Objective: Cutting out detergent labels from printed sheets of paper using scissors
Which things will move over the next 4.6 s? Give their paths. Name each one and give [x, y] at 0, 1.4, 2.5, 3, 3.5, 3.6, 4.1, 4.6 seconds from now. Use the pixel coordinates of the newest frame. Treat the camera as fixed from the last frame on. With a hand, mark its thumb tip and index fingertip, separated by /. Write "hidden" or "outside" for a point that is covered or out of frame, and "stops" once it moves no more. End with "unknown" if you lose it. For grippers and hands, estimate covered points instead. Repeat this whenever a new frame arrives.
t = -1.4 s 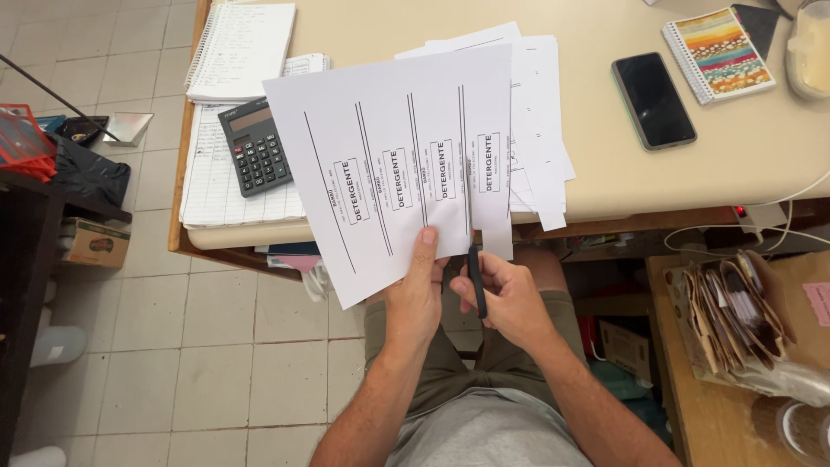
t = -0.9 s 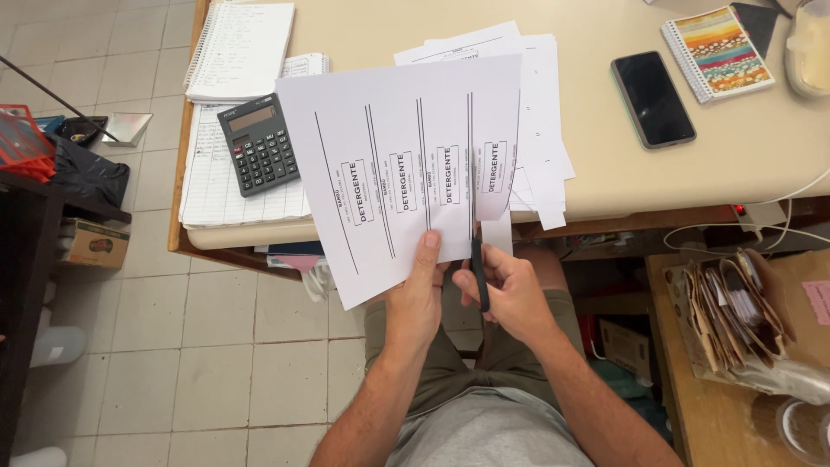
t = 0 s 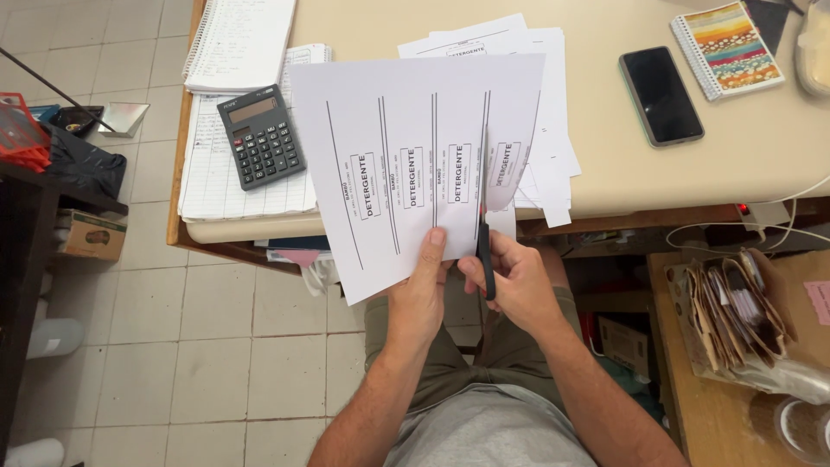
black-handled scissors: [482, 227] [489, 228] [487, 209] [484, 199] [480, 192] [480, 188] [473, 176] [463, 161]
printed sheet of detergent labels: [415, 171] [417, 177] [417, 182] [416, 181] [407, 180] [408, 180] [398, 172] [390, 163]
detergent label strip: hidden [514, 165] [508, 156] [501, 159] [494, 155] [495, 154] [485, 146] [475, 141]
left hand: [447, 230]/[436, 201] [445, 241]/[433, 204] [447, 239]/[422, 211] [446, 233]/[420, 206] [441, 228]/[415, 202] [441, 230]/[417, 203] [436, 222]/[416, 194] [426, 210]/[411, 184]
right hand: [457, 258]/[467, 267] [454, 261]/[467, 262] [458, 246]/[474, 253] [464, 231]/[475, 244] [460, 227]/[471, 242] [458, 220]/[468, 236] [454, 202]/[460, 220] [447, 190]/[455, 204]

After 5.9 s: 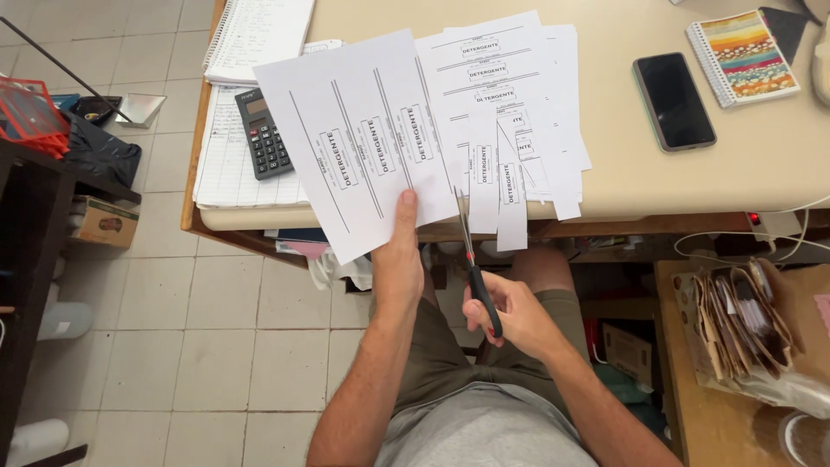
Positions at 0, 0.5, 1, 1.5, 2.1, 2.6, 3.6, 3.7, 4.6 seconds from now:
black-handled scissors: [472, 263] [472, 253] [473, 251] [472, 250] [474, 245] [478, 242] [481, 237] [481, 237] [490, 228]
printed sheet of detergent labels: [359, 143] [374, 144] [376, 141] [374, 144] [382, 144] [387, 146] [393, 151] [393, 151] [405, 160]
left hand: [407, 190]/[379, 170] [422, 193]/[393, 174] [422, 194]/[395, 171] [421, 190]/[392, 169] [430, 197]/[401, 177] [435, 196]/[408, 175] [442, 202]/[414, 183] [441, 201]/[416, 185] [460, 206]/[447, 209]
right hand: [460, 304]/[463, 306] [461, 295]/[467, 300] [461, 292]/[470, 299] [460, 290]/[472, 300] [460, 285]/[470, 295] [460, 281]/[471, 289] [459, 270]/[470, 278] [460, 268]/[471, 278] [459, 257]/[474, 270]

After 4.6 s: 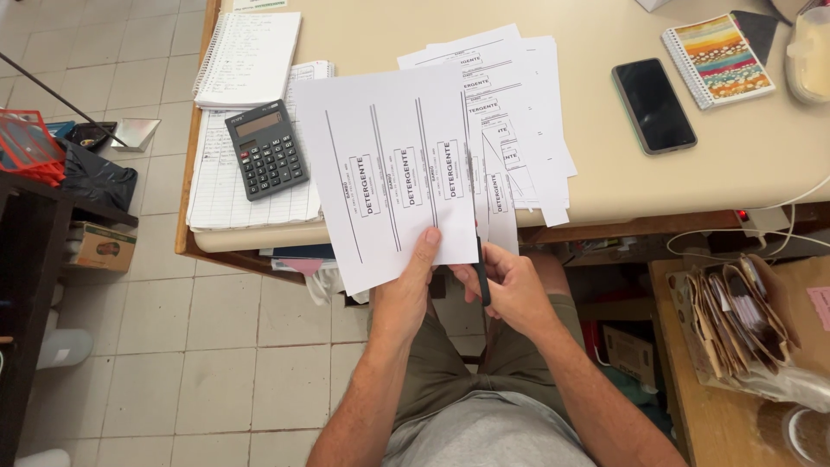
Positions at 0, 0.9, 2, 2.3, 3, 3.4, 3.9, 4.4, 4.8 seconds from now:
black-handled scissors: [479, 239] [485, 229] [488, 217] [491, 214] [490, 207] [488, 203] [492, 202] [492, 198] [491, 192]
printed sheet of detergent labels: [392, 176] [398, 186] [404, 190] [411, 195] [413, 194] stops
left hand: [447, 220]/[435, 222] [450, 230]/[432, 228] [447, 235]/[429, 222] [469, 241]/[449, 224] stops
right hand: [450, 268]/[465, 281] [456, 266]/[469, 271] [461, 253]/[472, 263] [463, 244]/[473, 254] [464, 233]/[471, 245] [466, 233]/[475, 246] [466, 239]/[478, 252] [468, 233]/[478, 242] [470, 225]/[480, 239]

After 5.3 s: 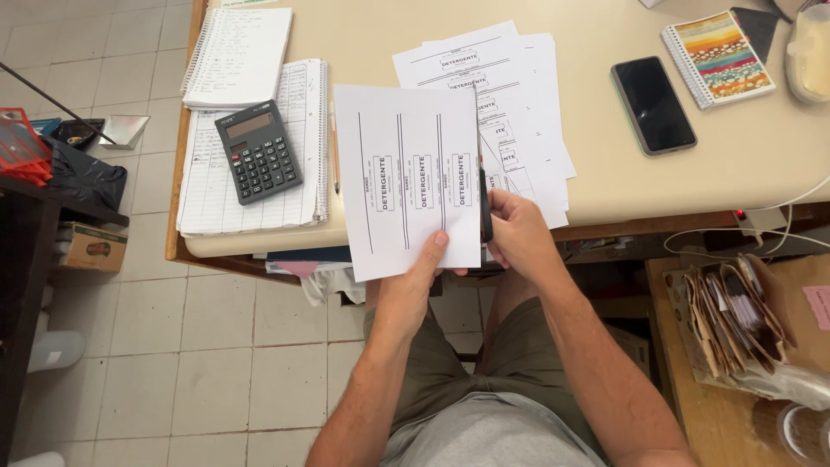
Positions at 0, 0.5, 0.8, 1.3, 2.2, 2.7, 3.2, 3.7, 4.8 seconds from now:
black-handled scissors: [481, 174] [514, 178] [524, 189] [542, 201] [502, 260] [496, 236] [494, 234] [495, 232] [494, 226]
printed sheet of detergent labels: [410, 180] [407, 187] [430, 179] [437, 123] [445, 122] stops
left hand: [459, 216]/[447, 223] [461, 216]/[424, 201] [372, 229]/[398, 204] [387, 141]/[399, 146] [396, 132]/[409, 143] [400, 134]/[410, 142] [399, 133]/[410, 145] stops
right hand: [469, 209]/[476, 224] [475, 219]/[486, 222] [488, 231]/[502, 225] [511, 237]/[514, 240] [489, 296]/[493, 302] [482, 275]/[488, 283] [479, 271]/[488, 284] [482, 271]/[492, 281] [477, 263]/[490, 277]

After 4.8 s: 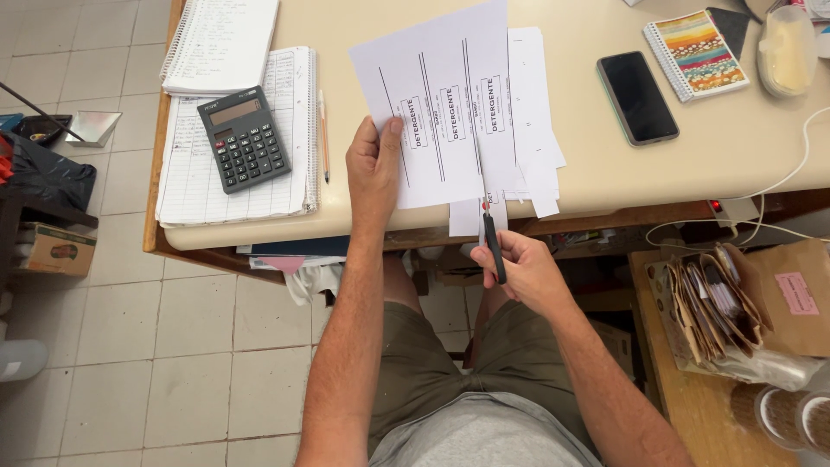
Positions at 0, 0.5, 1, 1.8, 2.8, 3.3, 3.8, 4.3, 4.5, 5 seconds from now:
black-handled scissors: [486, 213] [486, 210] [486, 208] [490, 195] [494, 185] [493, 182] [493, 178] [491, 170] [493, 165] [495, 162]
printed sheet of detergent labels: [440, 109] [439, 108] [441, 109] [449, 118] [454, 120] [455, 123] [458, 125] [453, 124] [457, 127] [459, 129]
left hand: [389, 122]/[397, 136] [389, 122]/[397, 137] [393, 122]/[401, 134] [400, 122]/[407, 136] [403, 123]/[410, 139] [405, 126]/[414, 139] stops
right hand: [471, 250]/[483, 265] [470, 247]/[482, 262] [471, 248]/[480, 260] [468, 229]/[481, 244] [471, 220]/[483, 235] [468, 219]/[483, 235] [471, 219]/[487, 231] [473, 217]/[483, 223] [478, 214]/[484, 219] [474, 204]/[484, 218]

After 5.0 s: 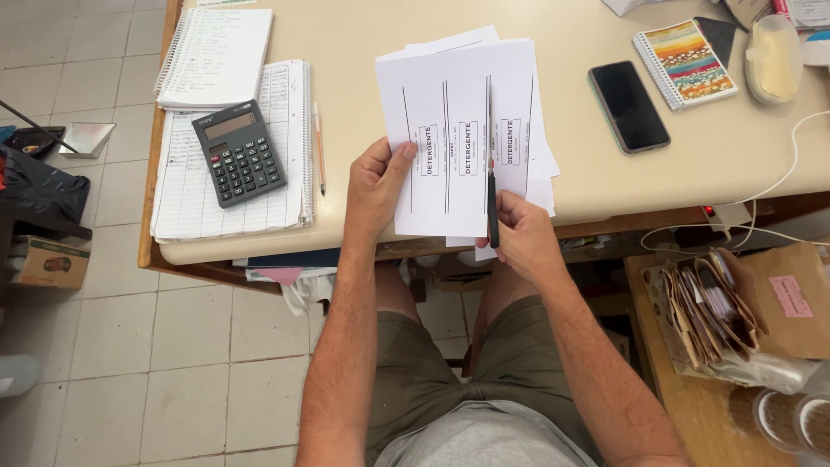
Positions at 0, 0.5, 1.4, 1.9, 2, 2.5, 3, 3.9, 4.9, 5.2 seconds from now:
black-handled scissors: [492, 173] [492, 166] [492, 158] [492, 148] [493, 148] [493, 144] [500, 136] [492, 246] [491, 240] [491, 238]
printed sheet of detergent labels: [455, 140] [454, 141] [452, 142] [446, 143] [446, 143] [443, 143] [424, 130] [427, 132] [421, 130] [419, 128]
detergent label strip: [512, 140] [513, 137] [512, 137] [517, 126] [517, 126] [511, 131] [495, 145] stops
right hand: [472, 214]/[482, 228] [473, 205]/[485, 221] [475, 196]/[485, 215] [475, 189]/[483, 206] [476, 191]/[485, 207] [480, 191]/[488, 206] [478, 169]/[491, 194] [479, 283]/[484, 293] stops

